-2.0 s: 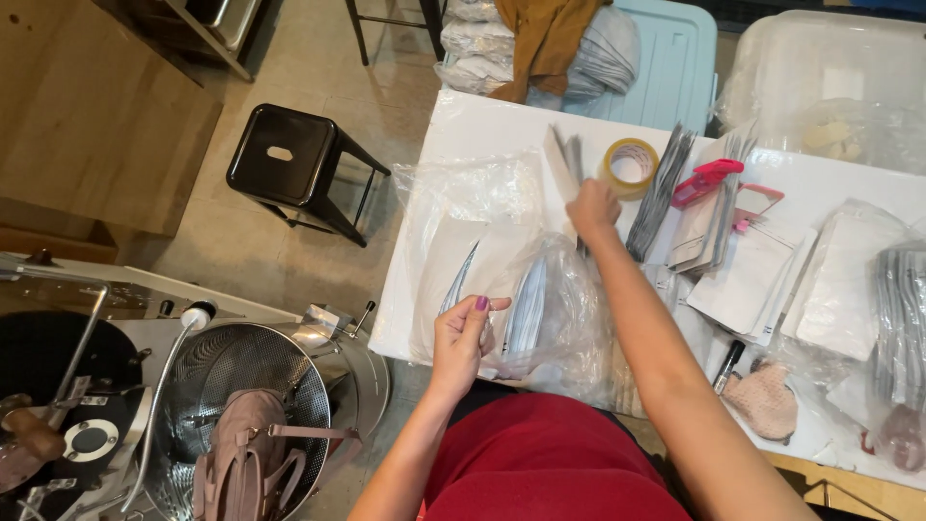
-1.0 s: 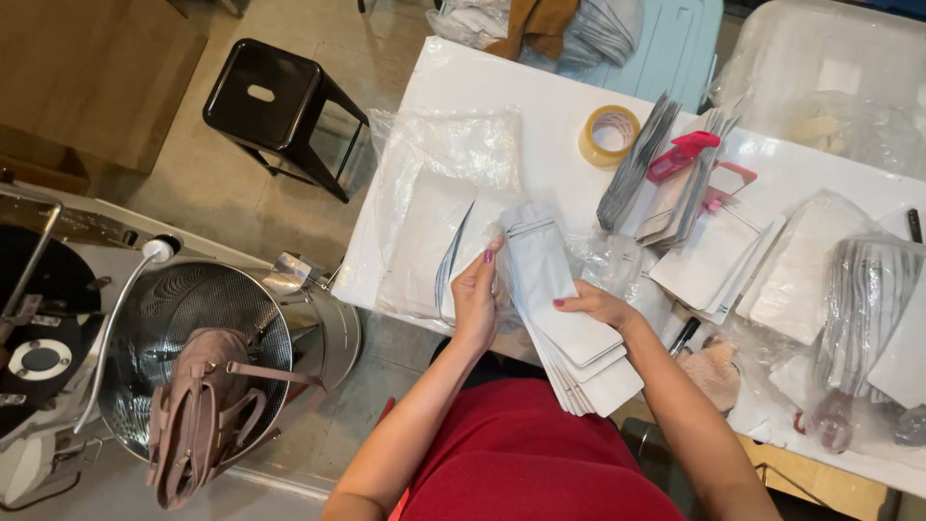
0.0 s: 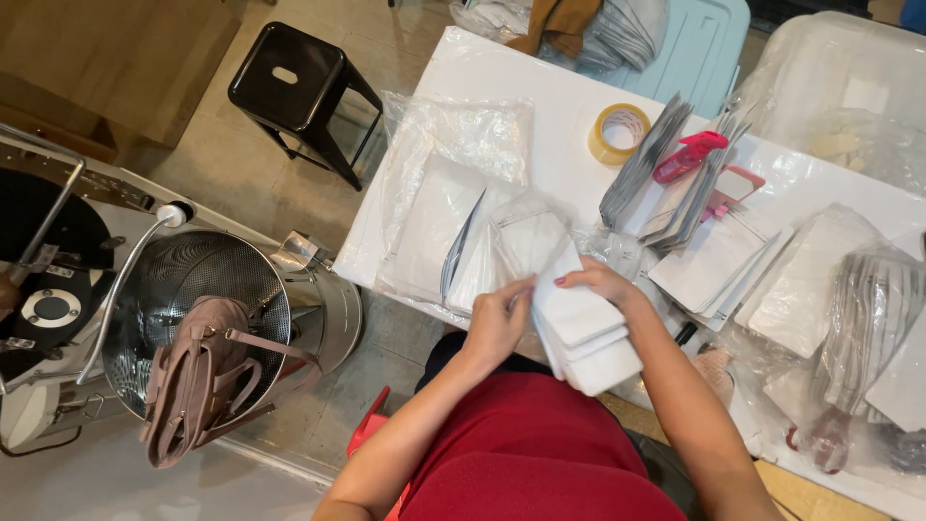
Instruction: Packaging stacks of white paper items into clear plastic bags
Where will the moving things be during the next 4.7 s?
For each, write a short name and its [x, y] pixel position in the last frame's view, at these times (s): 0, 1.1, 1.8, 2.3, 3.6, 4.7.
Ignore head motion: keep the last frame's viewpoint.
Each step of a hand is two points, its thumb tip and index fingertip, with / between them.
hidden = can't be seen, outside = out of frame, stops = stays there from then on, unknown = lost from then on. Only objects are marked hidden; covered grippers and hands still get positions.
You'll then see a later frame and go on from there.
clear plastic bag of white pouches: [466, 243] [457, 243] [452, 244] [456, 239] [459, 248] [455, 259]
stack of white paper pouches: [564, 300] [510, 268] [497, 259] [500, 255] [518, 244] hidden
left hand: [533, 296]/[542, 278] [521, 328]/[537, 316] [510, 315]/[522, 306] [510, 304]/[523, 292] [511, 292]/[525, 280] [512, 333]/[529, 282]
right hand: [555, 284]/[545, 268] [507, 316]/[512, 301] [493, 338]/[527, 261] [499, 319]/[535, 262] [454, 285]/[441, 275] [483, 301]/[449, 268]

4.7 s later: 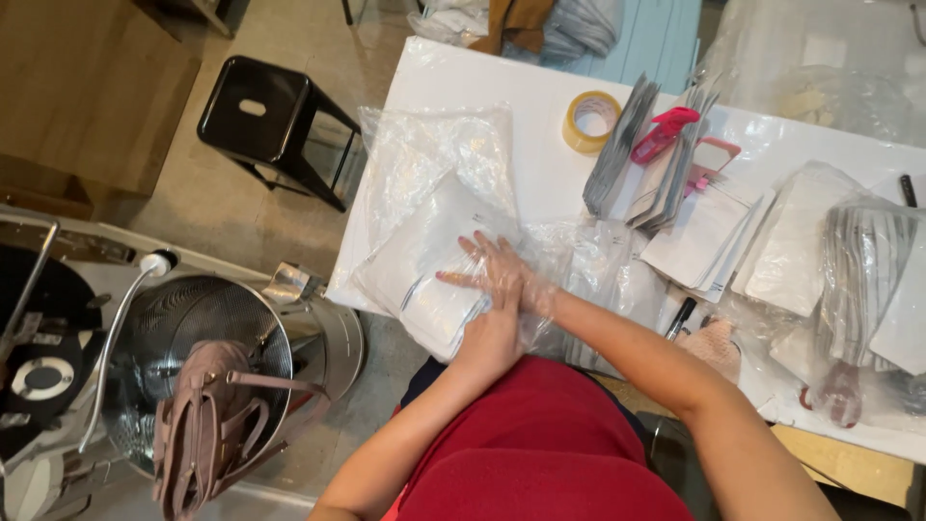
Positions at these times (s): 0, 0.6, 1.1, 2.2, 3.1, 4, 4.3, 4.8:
clear plastic bag of white pouches: [446, 268] [480, 260] [487, 193] [504, 241] [500, 235] stops
stack of white paper pouches with printed lines: [705, 239] [705, 239] [705, 239] [722, 245] [725, 231] [726, 230] [726, 233] [778, 230]
left hand: [513, 333]/[522, 280] [462, 214]/[478, 252] [403, 97]/[446, 113] [518, 229]/[535, 247] [521, 235]/[539, 251] [521, 240]/[540, 256] [520, 241]/[539, 257] [535, 253]/[535, 223]
right hand: [480, 305]/[441, 277] [591, 262]/[598, 249] [696, 207]/[761, 216] [711, 238]/[768, 235] [739, 231]/[760, 218] [733, 230]/[759, 219] [733, 230]/[760, 222] [787, 222]/[805, 210]

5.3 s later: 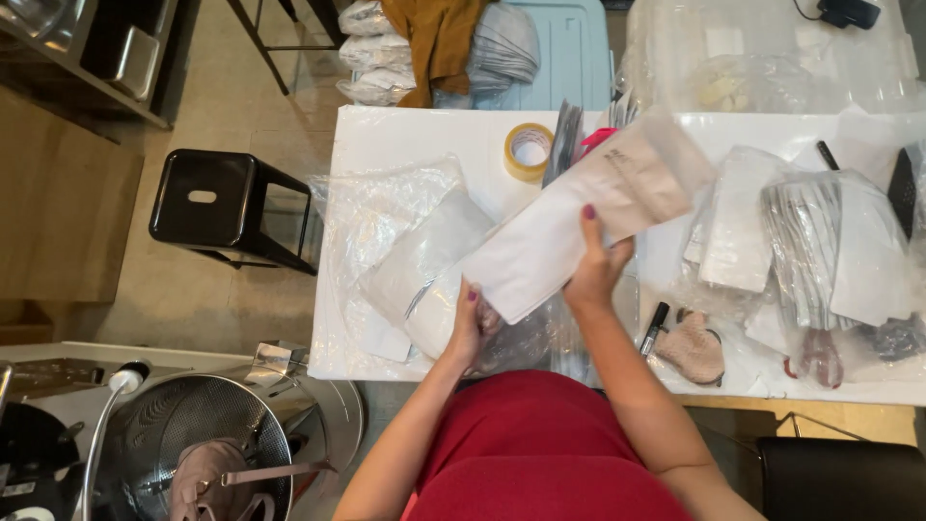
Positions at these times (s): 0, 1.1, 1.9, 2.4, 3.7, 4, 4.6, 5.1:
stack of white paper pouches with printed lines: [586, 217] [639, 243] [612, 259] [562, 277] [554, 290] [549, 289] [556, 279] [564, 286]
left hand: [477, 281]/[486, 266] [469, 276]/[475, 280] [475, 243]/[480, 252] [503, 271]/[498, 273] [485, 288]/[490, 280] [503, 298]/[504, 274] [496, 304]/[497, 281] [488, 303]/[488, 290]
right hand: [588, 206]/[610, 198] [639, 232]/[635, 224] [584, 272]/[610, 258] [556, 273]/[570, 271] [514, 298]/[539, 277] [500, 296]/[526, 281] [512, 292]/[541, 272] [513, 291]/[553, 281]

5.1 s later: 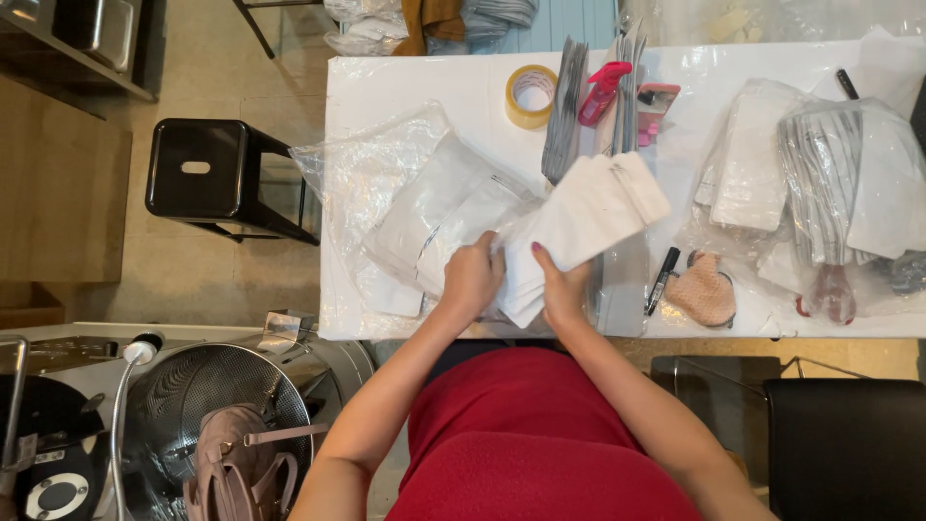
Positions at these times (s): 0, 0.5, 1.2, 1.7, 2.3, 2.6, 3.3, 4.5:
clear plastic bag of white pouches: [451, 229] [499, 228] [443, 184] [436, 187] [439, 238] [439, 243] [451, 240] [451, 240]
stack of white paper pouches with printed lines: [576, 232] [534, 338] [446, 268] [444, 254] [599, 112] [577, 173] [588, 150] [568, 264]
left hand: [498, 253]/[497, 240] [456, 194]/[472, 190] [402, 164]/[419, 162] [397, 161]/[413, 159] [495, 222]/[489, 197] [482, 214]/[497, 209] [523, 264]/[503, 248] [569, 271]/[569, 247]
right hand: [524, 239]/[564, 227] [527, 273]/[535, 261] [450, 252]/[438, 258] [456, 203]/[437, 204] [517, 175]/[561, 135] [498, 219]/[542, 182] [583, 161]/[588, 141] [661, 150]/[578, 173]

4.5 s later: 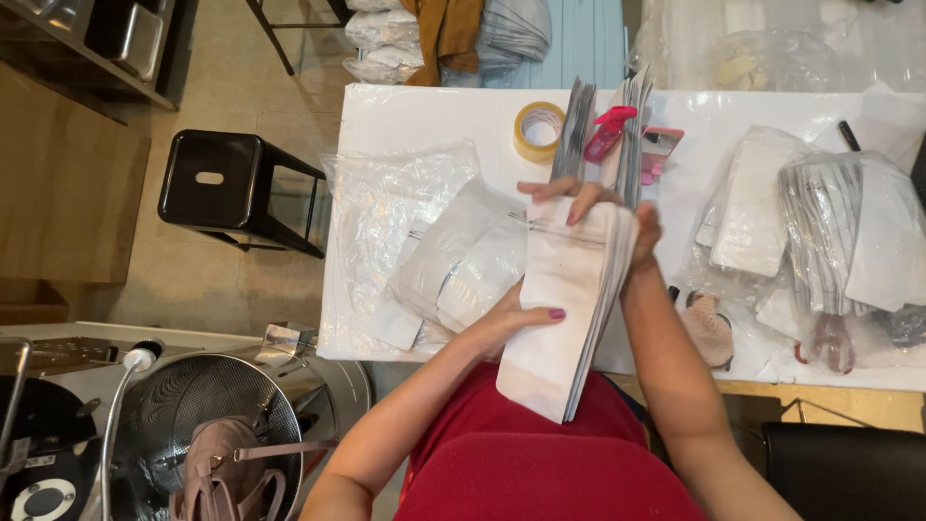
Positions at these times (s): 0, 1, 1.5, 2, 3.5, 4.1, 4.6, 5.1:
clear plastic bag of white pouches: [463, 263] [494, 275] [490, 277] [513, 291] [502, 305] [515, 304] [530, 290] [533, 292]
stack of white paper pouches with printed lines: [567, 304] [647, 279] [652, 270] [684, 239] [628, 319] [528, 193] [474, 322] [499, 325]
left hand: [568, 311]/[569, 285] [570, 313]/[546, 279] [554, 341]/[555, 313] [489, 253]/[500, 261] [490, 241]/[498, 254] [497, 235]/[509, 237] [494, 236]/[509, 238] [495, 258]/[504, 257]
right hand: [660, 203]/[580, 218] [656, 259]/[638, 262] [672, 291]/[652, 299] [683, 242]/[681, 226] [628, 301]/[616, 287] [527, 222]/[519, 196] [512, 309]/[475, 286] [564, 294]/[503, 274]

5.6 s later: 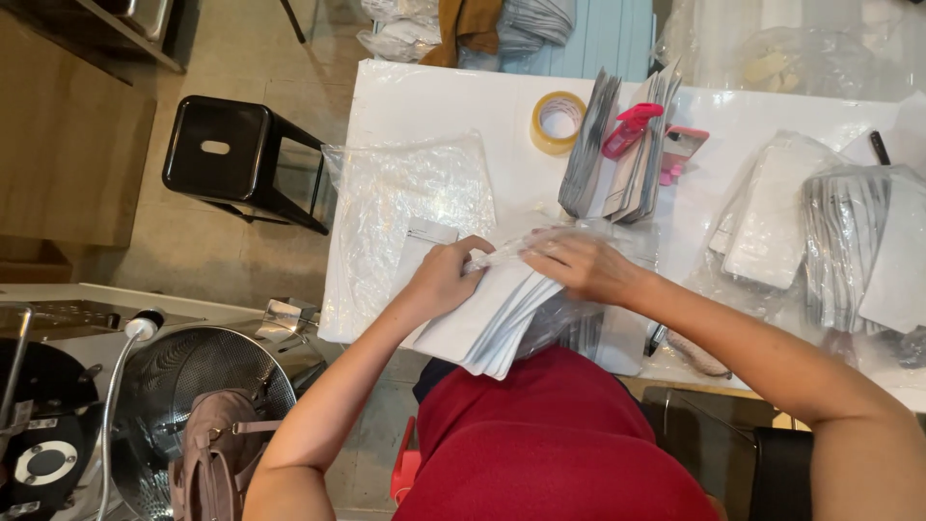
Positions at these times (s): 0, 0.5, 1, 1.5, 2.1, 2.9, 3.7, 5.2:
clear plastic bag of white pouches: [538, 287] [538, 284] [531, 280] [528, 287] [525, 290] [525, 286] [531, 293] [516, 272]
left hand: [481, 271]/[492, 255] [474, 266]/[488, 248] [479, 283]/[486, 267] [470, 277]/[476, 273] [457, 291]/[460, 272] [454, 303]/[460, 273] [523, 249]/[522, 231] [568, 282]/[588, 289]
right hand: [548, 272]/[519, 259] [539, 286]/[518, 263] [531, 281]/[524, 277] [541, 301]/[525, 265] [506, 297]/[495, 293] [473, 314]/[472, 308] [491, 303]/[511, 290] [474, 353]/[483, 282]

